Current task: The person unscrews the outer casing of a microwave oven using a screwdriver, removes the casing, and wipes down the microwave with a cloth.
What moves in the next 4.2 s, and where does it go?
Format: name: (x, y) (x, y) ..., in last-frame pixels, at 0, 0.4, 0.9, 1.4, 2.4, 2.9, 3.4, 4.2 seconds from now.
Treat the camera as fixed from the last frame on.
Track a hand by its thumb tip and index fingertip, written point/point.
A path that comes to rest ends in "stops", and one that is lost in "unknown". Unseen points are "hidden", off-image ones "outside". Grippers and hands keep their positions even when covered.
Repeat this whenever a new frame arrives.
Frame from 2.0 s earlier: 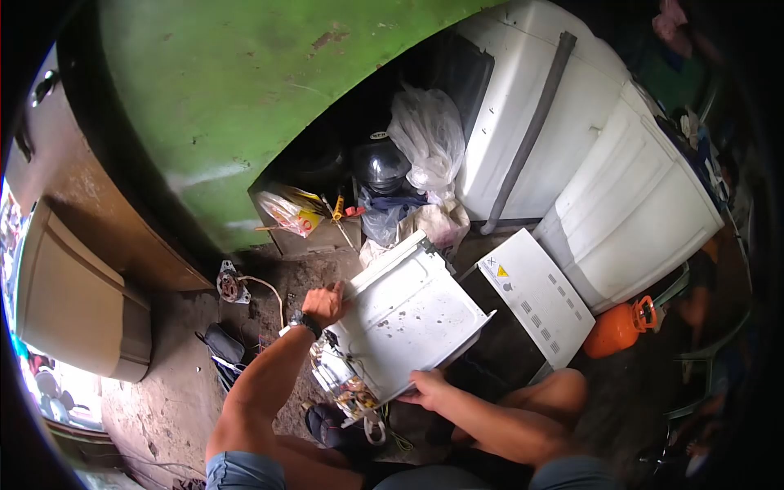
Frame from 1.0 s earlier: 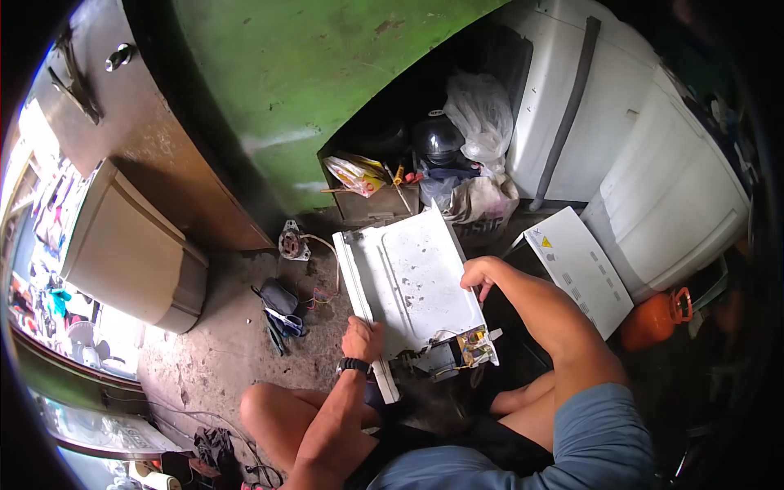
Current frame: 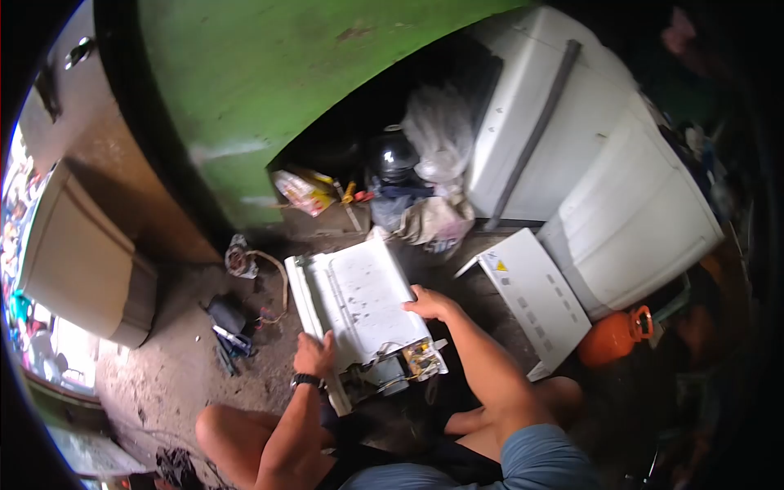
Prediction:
white power cord with plug: hidden hidden hidden (491, 346) (471, 359) (471, 348) stops
left hand: (330, 335)/(310, 342) (326, 344)/(312, 329) (325, 338)/(308, 321) (333, 336)/(315, 322) (375, 415)/(383, 391) (375, 388)/(378, 362) (364, 283)/(362, 252) (370, 271)/(371, 248)
right hand: (404, 305)/(412, 292) (418, 398)/(424, 390) (425, 393)/(427, 386) (509, 357)/(513, 355) (495, 371)/(492, 360) (495, 356)/(495, 344) (495, 352)/(494, 340) (498, 349)/(497, 338)

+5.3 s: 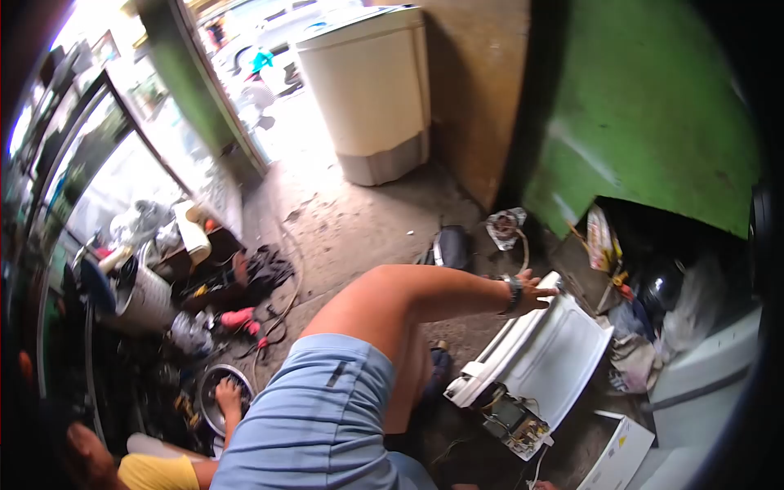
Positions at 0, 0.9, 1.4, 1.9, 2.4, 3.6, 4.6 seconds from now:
dark cloth: (265, 272) (265, 272) (271, 265) (233, 264) (231, 232) (573, 359) (576, 317)
left hand: (532, 307)/(548, 307) (376, 266)/(377, 262) (273, 284)/(271, 284) (207, 234)/(203, 235) (193, 194)/(193, 195) (522, 360)/(549, 335) (502, 368)/(513, 338)
right hand: outside/(535, 482) (572, 448)/(584, 442) (582, 479)/(590, 471) (585, 452)/(593, 441) (575, 398)/(581, 382) (546, 363)/(559, 343) (555, 340)/(569, 325)

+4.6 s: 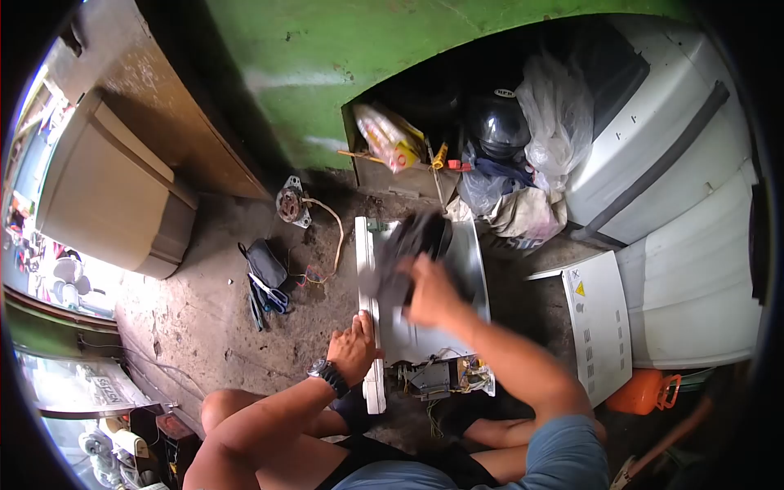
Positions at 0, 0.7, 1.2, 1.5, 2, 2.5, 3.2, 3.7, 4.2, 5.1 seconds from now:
dark cloth: (407, 255) (349, 308) (394, 286) (379, 276) (393, 322) (398, 224) (373, 209) (404, 293) (427, 259) (367, 285)
left hand: (380, 355)/(364, 321) (381, 389)/(354, 347) (380, 386)/(351, 340) stops
right hand: (405, 292)/(409, 264) (376, 302)/(359, 291) (414, 290)/(415, 261) (395, 274)/(380, 249) (422, 318)/(414, 295) (434, 225)/(438, 195) (419, 217)/(424, 193) (425, 306)/(434, 285) (442, 252)/(451, 230) (408, 280)/(407, 252)

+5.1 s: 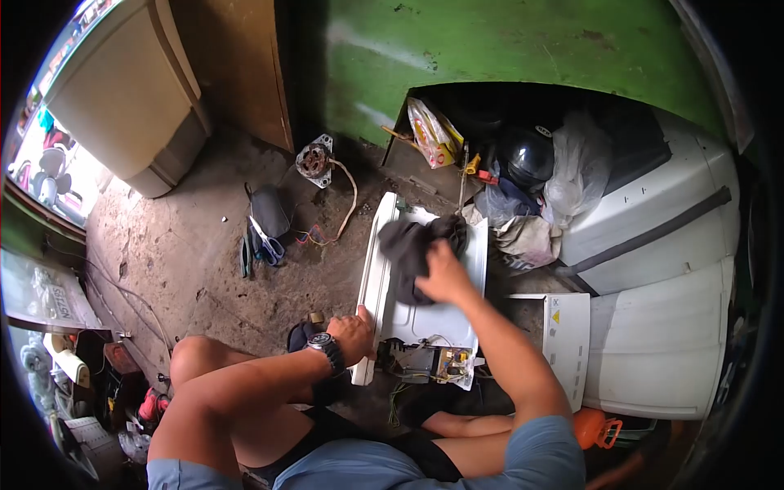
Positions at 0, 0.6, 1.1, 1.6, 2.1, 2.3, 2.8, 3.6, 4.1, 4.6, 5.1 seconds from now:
dark cloth: (416, 251) (369, 306) (393, 224) (392, 286) (475, 176) (424, 195) (446, 182) (442, 253) (567, 268) (471, 299) (133, 253)
left hand: (374, 357)/(357, 307) (334, 345)/(328, 332) (341, 371)/(334, 333) (343, 385)/(345, 341) (346, 385)/(363, 344) (349, 379)/(354, 328) (364, 379)/(363, 329) (362, 378)/(357, 352) (365, 377)/(360, 331) (422, 363)/(408, 283) (167, 308)/(164, 287)
right hand: (425, 263)/(430, 237) (395, 328)/(392, 303) (387, 261)/(403, 237) (395, 323)/(391, 301) (447, 191)/(469, 183) (407, 236)/(430, 219) (446, 212)/(466, 198) (454, 270)/(459, 250) (579, 278)/(596, 268) (481, 316)/(503, 269) (452, 344)/(450, 301)

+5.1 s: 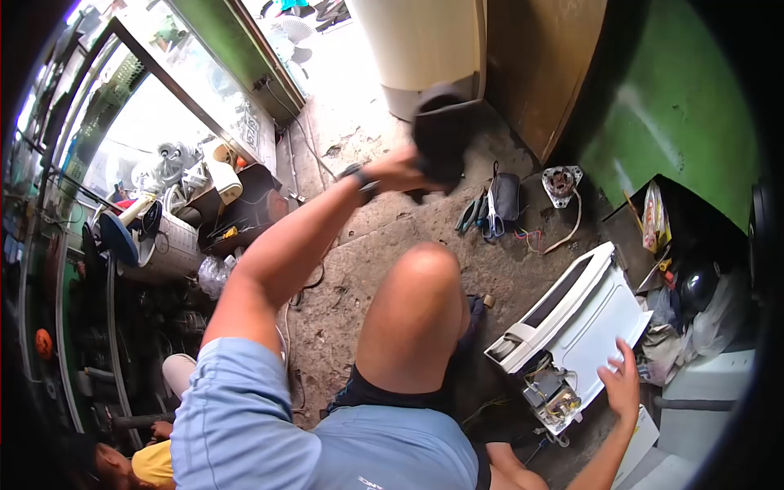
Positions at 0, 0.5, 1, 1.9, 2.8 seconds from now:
left hand: (442, 197)/(443, 182) (293, 269)/(290, 244) (494, 355)/(527, 324) (512, 357)/(535, 333) (556, 418)/(554, 391)
right hand: (602, 376)/(620, 342) (582, 428)/(587, 428) (569, 416)/(574, 422) (576, 413)/(567, 413) (597, 414)/(589, 417)

